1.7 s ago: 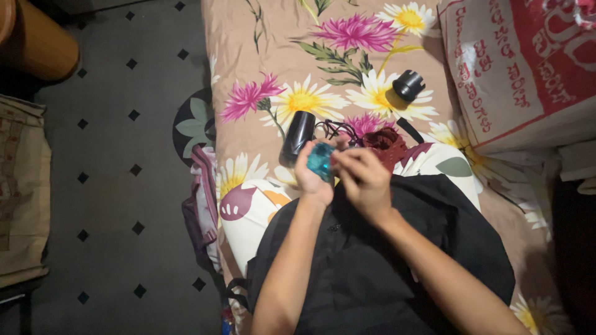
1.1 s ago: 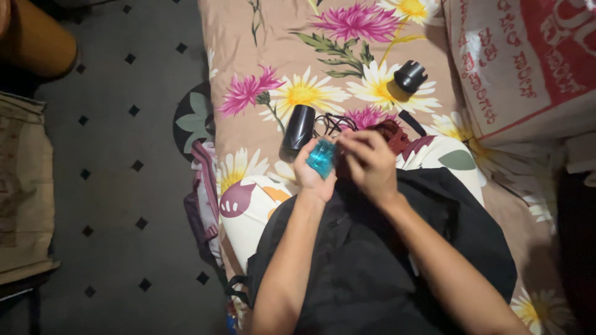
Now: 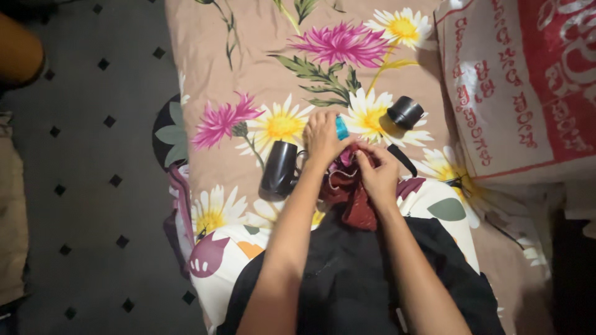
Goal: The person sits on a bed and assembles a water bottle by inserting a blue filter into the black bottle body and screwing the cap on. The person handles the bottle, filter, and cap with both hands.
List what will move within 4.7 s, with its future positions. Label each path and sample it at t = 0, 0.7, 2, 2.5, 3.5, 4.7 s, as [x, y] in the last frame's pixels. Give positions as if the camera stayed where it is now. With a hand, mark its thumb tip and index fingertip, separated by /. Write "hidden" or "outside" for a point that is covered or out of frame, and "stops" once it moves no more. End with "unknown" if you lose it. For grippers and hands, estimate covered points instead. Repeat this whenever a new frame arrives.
black hair dryer body with blue grille: [278, 168] [289, 155] [305, 165] [316, 168] stops
dark red cloth: [354, 191] [348, 187] [364, 179] [345, 190] [345, 194] [345, 179]
left hand: [356, 138]/[335, 111] [306, 163]/[283, 134] [321, 163]/[300, 139] [328, 170]/[315, 143] [326, 170]/[315, 147] [331, 172]/[318, 146]
right hand: [359, 154]/[360, 146] [345, 155]/[347, 141] [338, 182]/[327, 168] [344, 164]/[340, 150] [344, 168]/[328, 154] [349, 156]/[340, 143]

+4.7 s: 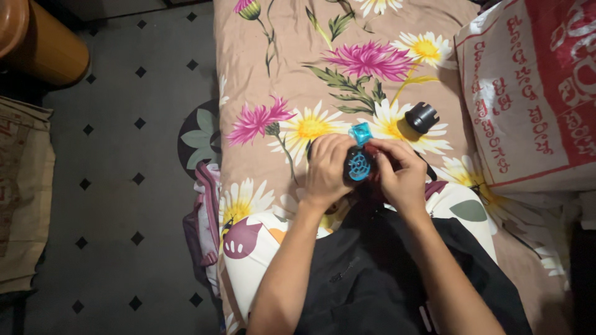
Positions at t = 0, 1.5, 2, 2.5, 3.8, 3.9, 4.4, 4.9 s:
black hair dryer body with blue grille: [352, 164] [346, 157] [348, 157] [343, 153] [346, 160] stops
dark red cloth: [374, 175] [386, 172] [375, 174] [392, 160] [390, 158] [392, 163] [389, 157] [392, 162]
left hand: [361, 168]/[352, 141] [358, 165]/[343, 134] [361, 155]/[341, 132] [355, 154]/[337, 128] [361, 159]/[340, 130] [366, 160]/[339, 130] [362, 162]/[342, 132] [361, 160]/[339, 131]
right hand: [379, 154]/[371, 141] [368, 162]/[367, 148] [372, 158]/[372, 150] [369, 168]/[369, 157] [368, 179]/[374, 171] [364, 184]/[368, 177] [374, 176]/[379, 167] [369, 181]/[370, 172]

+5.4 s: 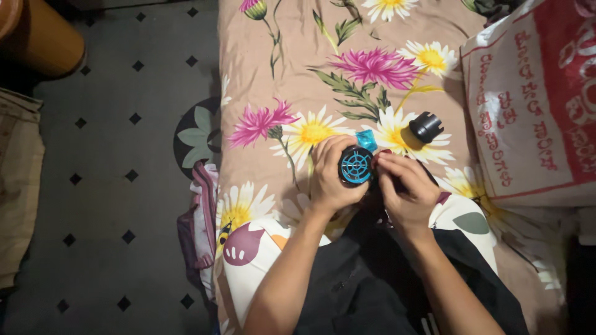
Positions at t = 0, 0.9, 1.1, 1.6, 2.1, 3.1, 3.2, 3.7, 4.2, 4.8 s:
dark red cloth: [391, 172] [416, 160] [415, 158] [394, 172] [391, 175] [398, 171] [398, 169] [402, 171] [391, 185] [386, 193]
left hand: [364, 171]/[351, 141] [373, 168]/[335, 123] [376, 171]/[333, 123] [372, 171]/[351, 125] [366, 167]/[346, 125] [359, 157]/[344, 132] [359, 157]/[345, 132] [357, 156]/[351, 133] [368, 161]/[352, 134] [359, 154]/[354, 134]
right hand: [382, 170]/[382, 161] [369, 159]/[358, 152] [369, 164]/[354, 154] [382, 148]/[374, 139] [381, 164]/[381, 154] [363, 185]/[367, 178] [366, 183]/[368, 178] [353, 178]/[355, 171] [383, 169]/[384, 164] [376, 162]/[374, 154]

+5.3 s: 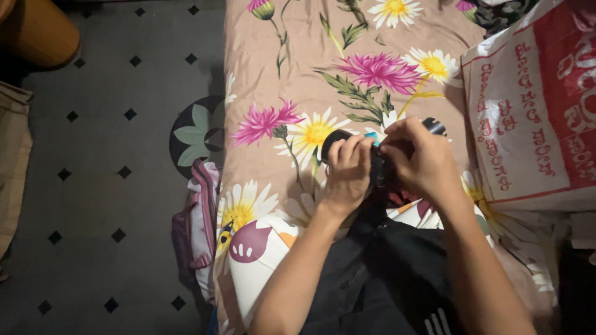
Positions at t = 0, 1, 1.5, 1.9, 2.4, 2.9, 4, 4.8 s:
black hair dryer body with blue grille: [357, 156] [335, 151] [353, 159] [346, 156] [346, 156] [343, 156] [347, 150] [350, 151]
dark red cloth: [399, 181] [417, 154] [401, 148] [397, 152] [397, 150] [418, 151] [401, 125] [397, 119]
left hand: [370, 162]/[367, 135] [359, 162]/[338, 128] [370, 168]/[353, 136] [366, 165]/[347, 133] [367, 166]/[351, 134] [365, 166]/[343, 132] [360, 164]/[341, 128] [358, 161]/[341, 127]
right hand: [386, 149]/[393, 136] [367, 158]/[377, 135] [378, 149]/[396, 147] [373, 154]/[396, 155] [374, 152]/[393, 146] [372, 154]/[370, 141] [373, 163]/[374, 153] [377, 158]/[377, 146]

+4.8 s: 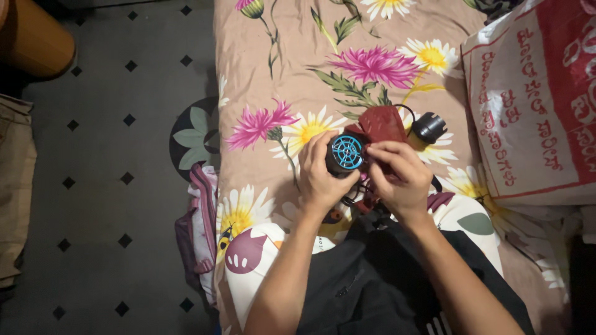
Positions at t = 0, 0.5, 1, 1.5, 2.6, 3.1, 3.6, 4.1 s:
translucent blue plastic nozzle cap: [367, 137] [367, 137] [367, 137] [367, 137] [367, 137] [367, 137] [366, 131] [335, 138]
black hair dryer body with blue grille: [345, 155] [339, 154] [343, 168] [339, 163] [302, 143] [328, 164] [334, 163] [328, 159]
dark red cloth: [382, 133] [379, 141] [380, 155] [365, 158] [366, 134] [392, 154] [345, 172] [345, 172]
left hand: [354, 166]/[333, 132] [354, 163]/[330, 132] [353, 176]/[342, 146] [353, 174]/[339, 143] [324, 149]/[300, 124] [334, 183]/[334, 149] [339, 181]/[334, 147] [339, 175]/[328, 140]
right hand: [372, 163]/[372, 150] [365, 174]/[364, 163] [370, 163]/[368, 152] [369, 170]/[367, 159] [426, 138]/[428, 128] [405, 151]/[414, 146] [357, 145]/[366, 115] [353, 165]/[353, 114]

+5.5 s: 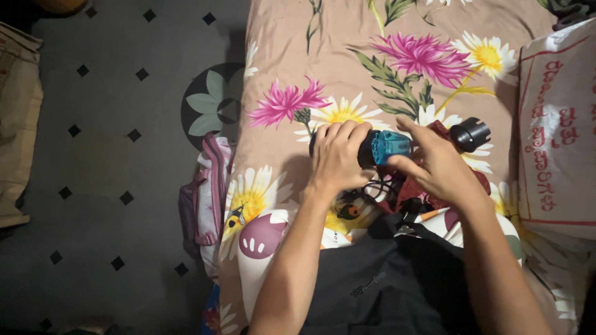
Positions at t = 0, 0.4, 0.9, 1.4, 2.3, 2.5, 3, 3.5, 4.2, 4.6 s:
translucent blue plastic nozzle cap: [392, 147] [390, 147] [388, 149] [387, 147] [389, 151] [385, 151] [388, 157] [391, 156] [391, 159] [385, 157]
right hand: [388, 162]/[399, 119] [391, 172]/[385, 131] [389, 171]/[386, 129] [382, 156]/[398, 130] [381, 164]/[394, 134] [389, 176]/[382, 134] [385, 160]/[397, 151] [394, 148]/[397, 141] [403, 155]/[407, 168] [390, 178]/[395, 138]

